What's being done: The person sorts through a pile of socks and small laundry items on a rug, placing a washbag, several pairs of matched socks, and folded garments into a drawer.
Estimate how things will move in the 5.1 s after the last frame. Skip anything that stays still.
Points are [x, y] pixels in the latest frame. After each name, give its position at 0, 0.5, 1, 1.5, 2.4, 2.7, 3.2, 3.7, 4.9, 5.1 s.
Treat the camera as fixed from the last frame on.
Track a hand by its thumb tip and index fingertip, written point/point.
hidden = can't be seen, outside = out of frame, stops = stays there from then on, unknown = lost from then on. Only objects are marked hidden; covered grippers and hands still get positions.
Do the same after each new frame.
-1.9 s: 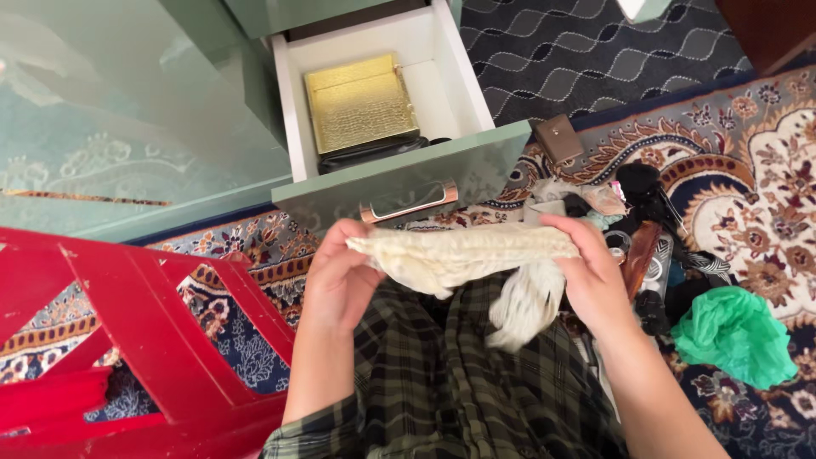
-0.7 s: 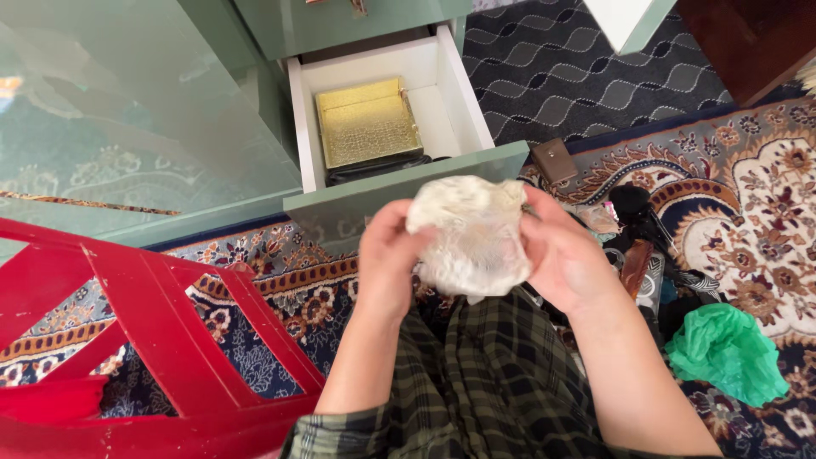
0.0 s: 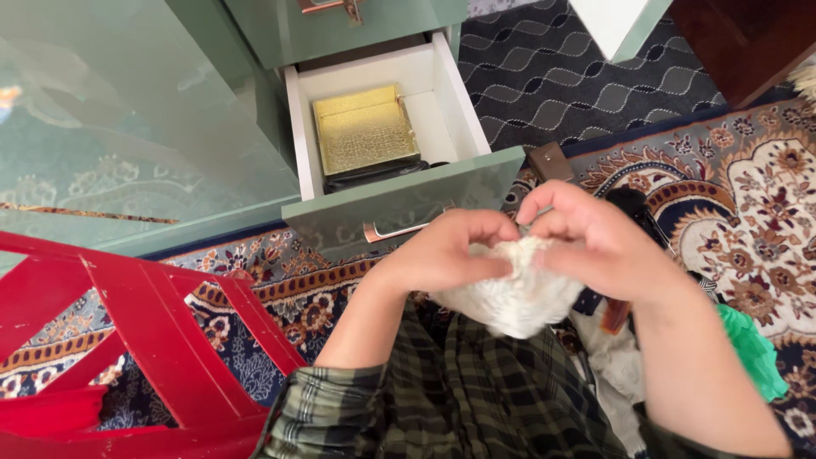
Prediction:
cream lace garment: [513, 288] [477, 233] [494, 254] [513, 244] [526, 259] [540, 249] [484, 295] [473, 215] [484, 278] [496, 270]
left hand: [510, 272]/[520, 250] [453, 202]/[468, 185] [411, 205]/[456, 205] [463, 211]/[474, 186] [507, 274]/[513, 225] [503, 260]/[500, 225] [482, 265]/[493, 250] [467, 239]/[446, 157] [485, 249]/[474, 209] [485, 248]/[473, 196]
right hand: [540, 263]/[521, 227] [470, 308]/[489, 284] [544, 215]/[542, 213] [552, 225]/[537, 214] [567, 198]/[558, 188] [586, 198]/[577, 187] [568, 213]/[570, 197] [487, 318]/[521, 255] [535, 253]/[538, 224] [531, 242]/[530, 212]

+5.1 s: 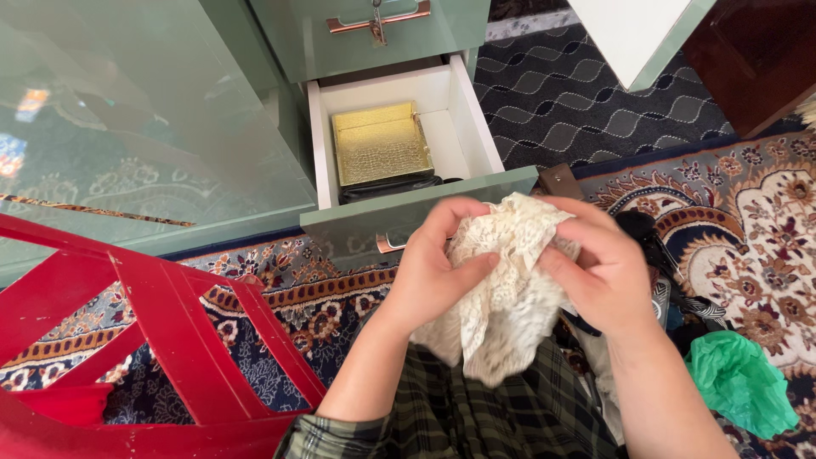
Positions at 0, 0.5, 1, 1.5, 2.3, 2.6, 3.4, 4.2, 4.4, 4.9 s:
cream lace garment: [507, 280] [475, 267] [480, 283] [496, 282] [487, 288] [494, 269] [477, 270] [490, 296] [476, 296] [479, 285]
left hand: [499, 259]/[489, 208] [459, 232]/[483, 227] [493, 278]/[498, 243] [475, 273]/[478, 256] [478, 283]/[483, 246] [457, 256]/[450, 236] [469, 277]/[449, 221] [502, 290]/[503, 258] [494, 283]/[493, 254] [482, 283]/[480, 250]
right hand: [542, 255]/[542, 225] [514, 285]/[498, 280] [514, 286]/[522, 246] [533, 263]/[529, 250] [510, 297]/[504, 259] [528, 275]/[535, 254] [513, 273]/[508, 249] [499, 290]/[489, 277] [492, 288]/[488, 272] [484, 261]/[480, 246]

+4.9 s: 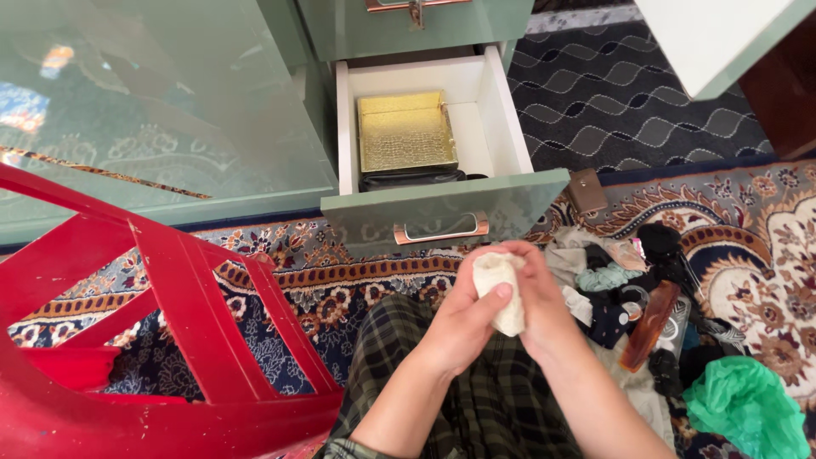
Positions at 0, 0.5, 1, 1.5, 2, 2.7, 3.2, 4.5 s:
cream lace garment: [500, 288] [440, 191] [371, 118] stops
navy socks with pink dots: [612, 315] [612, 315] [612, 315] [612, 315] [612, 315] [612, 315] [651, 313] [598, 291]
left hand: [506, 286]/[506, 253] [440, 204]/[431, 180] [395, 174]/[364, 141] [393, 199]/[390, 186] [385, 163]/[367, 145] [555, 292]/[561, 286] [610, 312]/[598, 270] [584, 273]/[592, 260]
right hand: [507, 264]/[504, 249] [441, 212]/[441, 190] [369, 123]/[386, 112] [354, 111]/[352, 93] [394, 92]/[407, 68] [605, 332]/[616, 323] [670, 329]/[664, 312] [627, 316]/[638, 279]

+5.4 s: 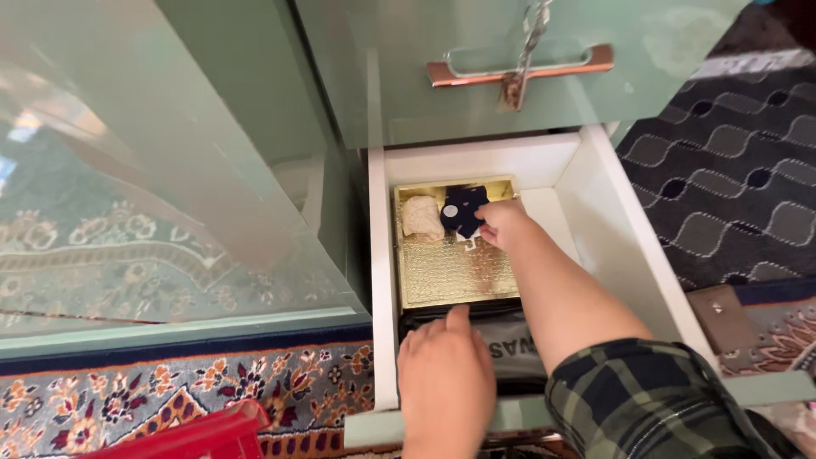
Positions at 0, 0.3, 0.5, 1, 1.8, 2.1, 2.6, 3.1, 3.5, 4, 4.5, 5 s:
left hand: [472, 336]/[459, 312] [460, 330]/[450, 305] [461, 334]/[455, 318] outside outside outside outside outside outside outside outside outside
right hand: [477, 213]/[482, 210] [462, 220]/[475, 231] [473, 206]/[480, 197] outside outside outside outside outside outside outside outside outside

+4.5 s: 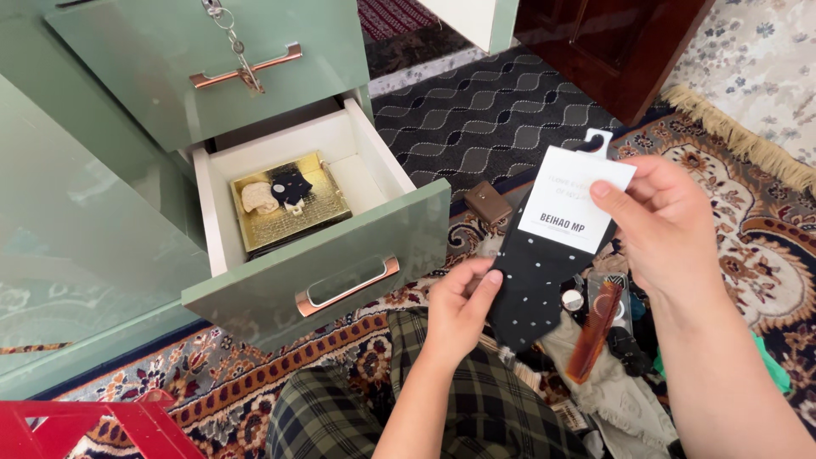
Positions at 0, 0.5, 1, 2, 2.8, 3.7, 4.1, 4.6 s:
black polka-dot socks with white card: [551, 249] [529, 283] [499, 309] [298, 232] [291, 219] stops
brown comb: [593, 329] [593, 329] [593, 329] hidden hidden [573, 336] [528, 379] [528, 379]
clear phone case with white ring: [612, 306] hidden hidden hidden hidden [620, 297] [681, 343] [702, 332]
black and white herringbone fabric band: [650, 266] [650, 266] [650, 266] [650, 266] [650, 266] [650, 266] [650, 266] [656, 294]
left hand: [506, 284]/[504, 263] [486, 263]/[489, 253] [457, 260]/[470, 260] [250, 255]/[236, 246] [261, 248]/[253, 254] [522, 315]/[524, 314] [518, 313]/[523, 312] [517, 306]/[520, 306]
right hand: [601, 186]/[606, 170] [624, 300]/[616, 292] [522, 275]/[500, 230] [279, 219]/[275, 214] [337, 177]/[338, 164] [599, 335]/[606, 315] [703, 381]/[697, 372] [589, 308]/[621, 276]

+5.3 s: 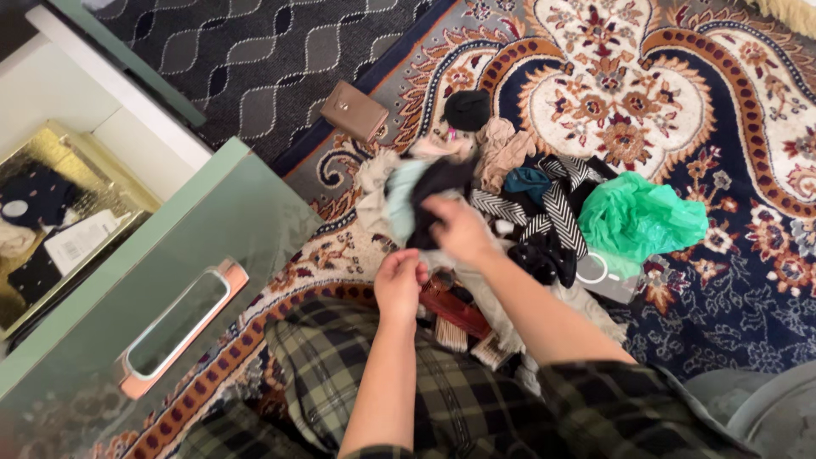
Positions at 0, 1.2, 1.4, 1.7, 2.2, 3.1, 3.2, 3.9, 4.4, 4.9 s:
black socks with white fluffy cuff: [440, 191] [532, 191] [518, 183] [520, 166] hidden outside outside [44, 270] [56, 278] [56, 278]
mint green scrunchie: [403, 198] [347, 260] stops
left hand: [413, 257]/[417, 254] [414, 264]/[419, 260] [414, 265]/[417, 258] [404, 263]/[399, 249] outside/[264, 456] outside outside outside outside outside
right hand: [436, 231]/[427, 204] [525, 192]/[552, 177] [526, 179]/[540, 177] [549, 153]/[548, 139] [252, 311]/[239, 281] outside outside/[140, 418] [38, 261]/[37, 247] outside [402, 222]/[392, 208]

